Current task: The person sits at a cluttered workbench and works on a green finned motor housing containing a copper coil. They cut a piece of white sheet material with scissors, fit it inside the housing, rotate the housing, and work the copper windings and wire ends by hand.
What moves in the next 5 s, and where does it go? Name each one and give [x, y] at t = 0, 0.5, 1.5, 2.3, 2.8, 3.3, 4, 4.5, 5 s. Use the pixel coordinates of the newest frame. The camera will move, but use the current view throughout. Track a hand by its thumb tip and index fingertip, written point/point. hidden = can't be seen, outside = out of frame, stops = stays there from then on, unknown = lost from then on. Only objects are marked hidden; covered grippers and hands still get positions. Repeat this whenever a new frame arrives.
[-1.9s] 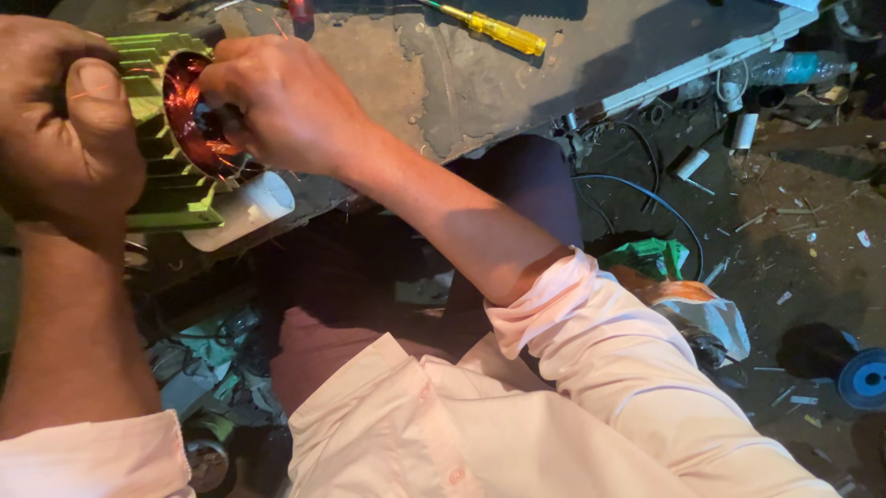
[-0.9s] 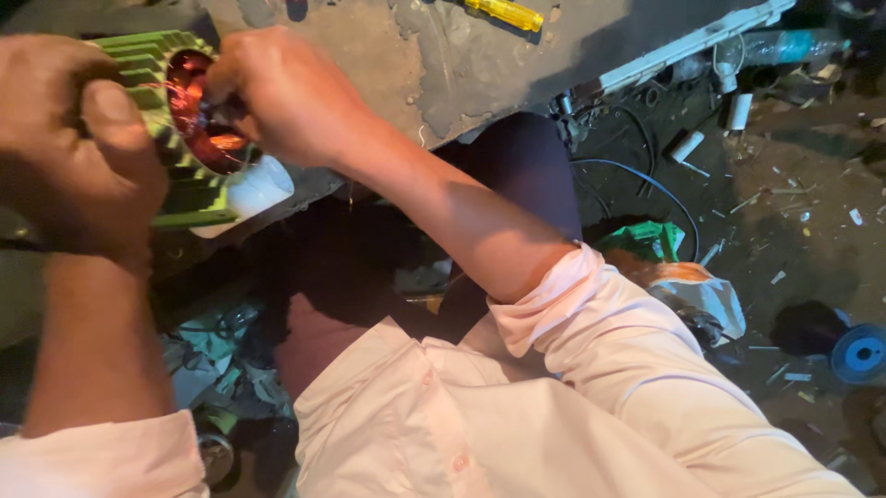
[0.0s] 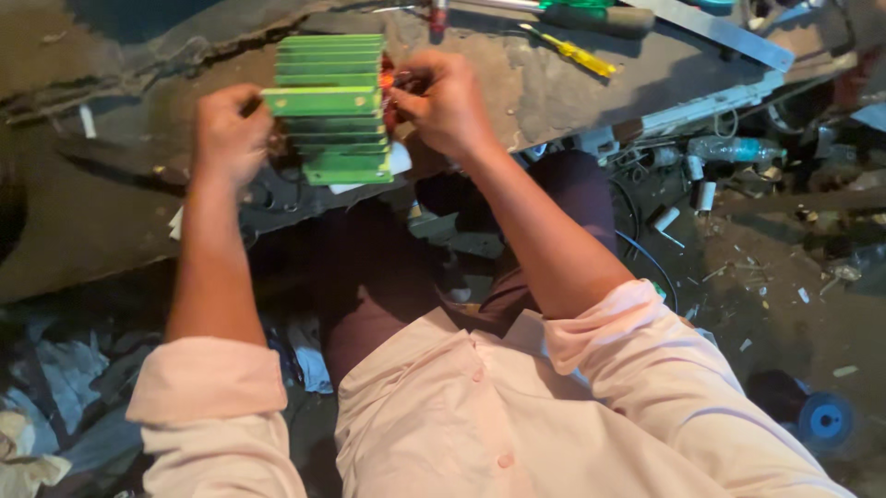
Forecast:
green finned motor housing with copper coil: [332, 108] [354, 111] [347, 115] [290, 122] [292, 112] stops
left hand: [275, 95]/[281, 105] [297, 110]/[314, 101] [299, 100]/[311, 83] [254, 129]/[248, 117] [300, 115]/[303, 94] [259, 117]/[262, 96] [264, 114]/[266, 96] [296, 113]/[296, 94] [295, 123]/[296, 98]
right hand: [390, 94]/[397, 82] [403, 92]/[406, 53] [375, 96]/[375, 80] [367, 100]/[372, 101] [344, 114]/[363, 89] [344, 110]/[357, 95] [355, 105]/[371, 111] [342, 108]/[356, 86] [342, 117]/[350, 76]

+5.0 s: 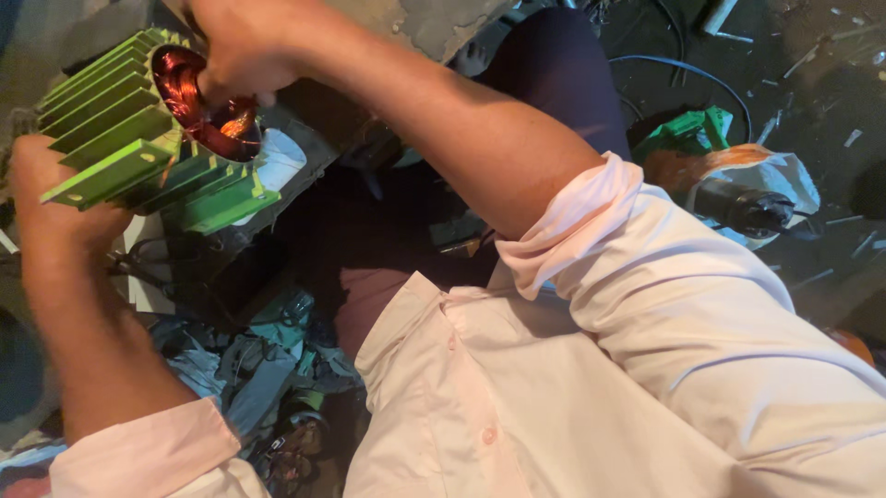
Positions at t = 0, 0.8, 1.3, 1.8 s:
left hand: [163, 144]/[148, 114] [150, 130]/[131, 109] [143, 142]/[133, 115] [152, 177]/[112, 141]
right hand: [217, 104]/[204, 43] [214, 84]/[224, 64] [217, 82]/[236, 72] [229, 79]/[200, 37]

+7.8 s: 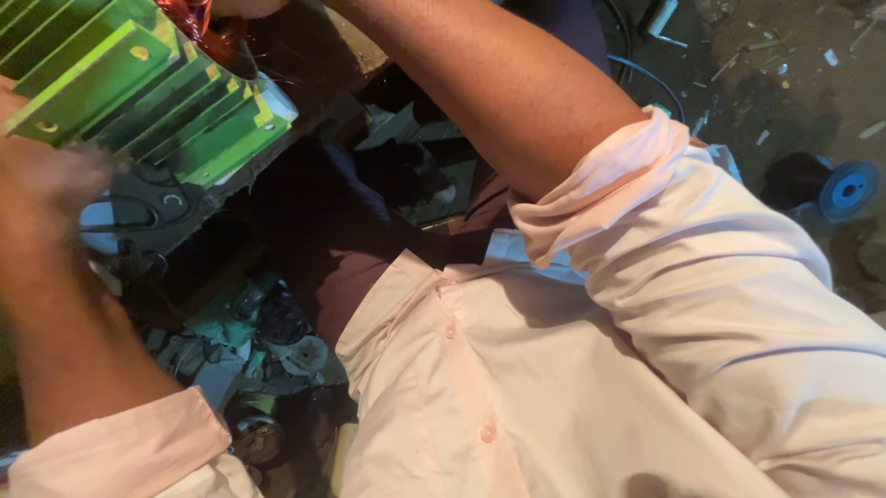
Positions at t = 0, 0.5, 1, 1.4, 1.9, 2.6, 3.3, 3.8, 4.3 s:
green finned motor housing with copper coil: [131, 76] [142, 94] [125, 77] [119, 92] [92, 137] [222, 38] outside outside outside
left hand: [114, 130]/[91, 123] [102, 121]/[80, 116] [91, 100]/[74, 98] [72, 97]/[63, 100] [33, 148]/[36, 155] [143, 65]/[138, 42] outside unknown

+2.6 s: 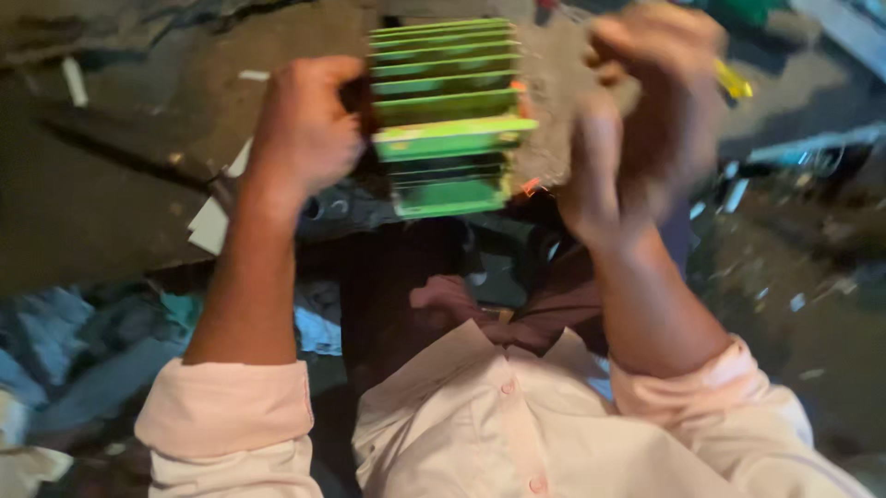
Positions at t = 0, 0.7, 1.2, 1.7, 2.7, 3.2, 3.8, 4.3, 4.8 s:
green finned motor housing with copper coil: [446, 118] [447, 86] [512, 83] [471, 90] [443, 81] [469, 119] [423, 146] [355, 129] [351, 128]
white plastic cylinder: [467, 185] [467, 185] [467, 185] [467, 185] [413, 182] [183, 86] [166, 91] stops
left hand: [379, 108]/[380, 89] [137, 190]/[125, 173] unknown
right hand: [588, 97]/[610, 38] [476, 124]/[522, 92] [539, 119]/[584, 79] [489, 122]/[546, 90] [425, 29]/[468, 24] [452, 144]/[524, 97] [465, 303]/[462, 253] [522, 245]/[518, 227] [479, 166]/[476, 148]

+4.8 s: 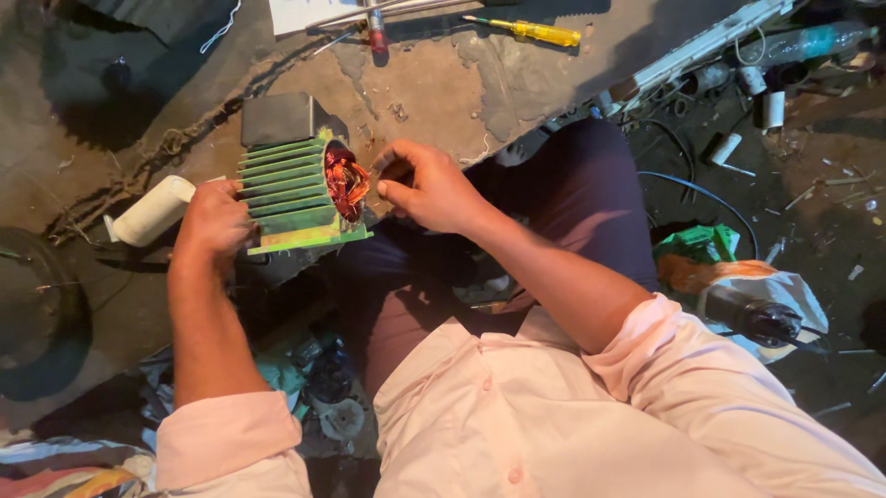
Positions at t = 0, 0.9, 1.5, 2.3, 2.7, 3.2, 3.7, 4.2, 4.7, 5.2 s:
green finned motor housing with copper coil: [299, 191] [311, 183] [454, 102] outside outside outside outside [506, 3] [498, 8] [323, 172]
left hand: [271, 205]/[278, 201] [331, 234]/[263, 216] [394, 265]/[335, 238] [430, 278]/[424, 279] [421, 281]/[412, 279] [395, 273]/[380, 257] [412, 273]/[399, 257] [415, 273]/[403, 259] [419, 270]/[407, 257] [367, 232]/[339, 206]
right hand: [382, 186]/[378, 172] [387, 159]/[383, 156] [471, 67]/[453, 52] outside outside outside outside outside [533, 7]/outside [370, 80]/[367, 71]

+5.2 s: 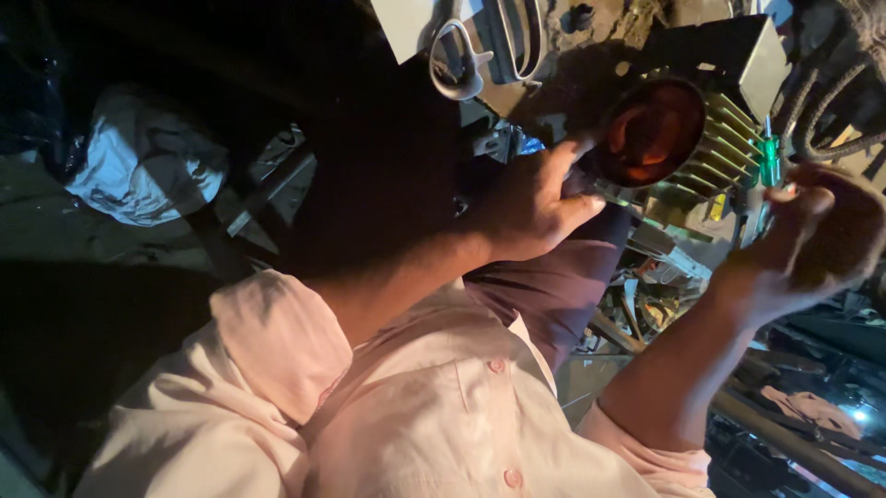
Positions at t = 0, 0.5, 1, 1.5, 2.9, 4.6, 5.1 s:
green finned motor housing with copper coil: [678, 136] [673, 134] [693, 135] [723, 145] [722, 151] [682, 137] [678, 131]
left hand: [601, 198]/[600, 141] [608, 201]/[612, 136] [676, 276]/[680, 161] [636, 231]/[668, 164] [681, 140]/[689, 134] unknown
right hand: [815, 185]/[811, 170] [727, 167]/[737, 115] [773, 170]/[778, 117] [808, 169]/[797, 125] [801, 173]/[780, 138] [774, 157]/[784, 134] [766, 149]/[785, 130]

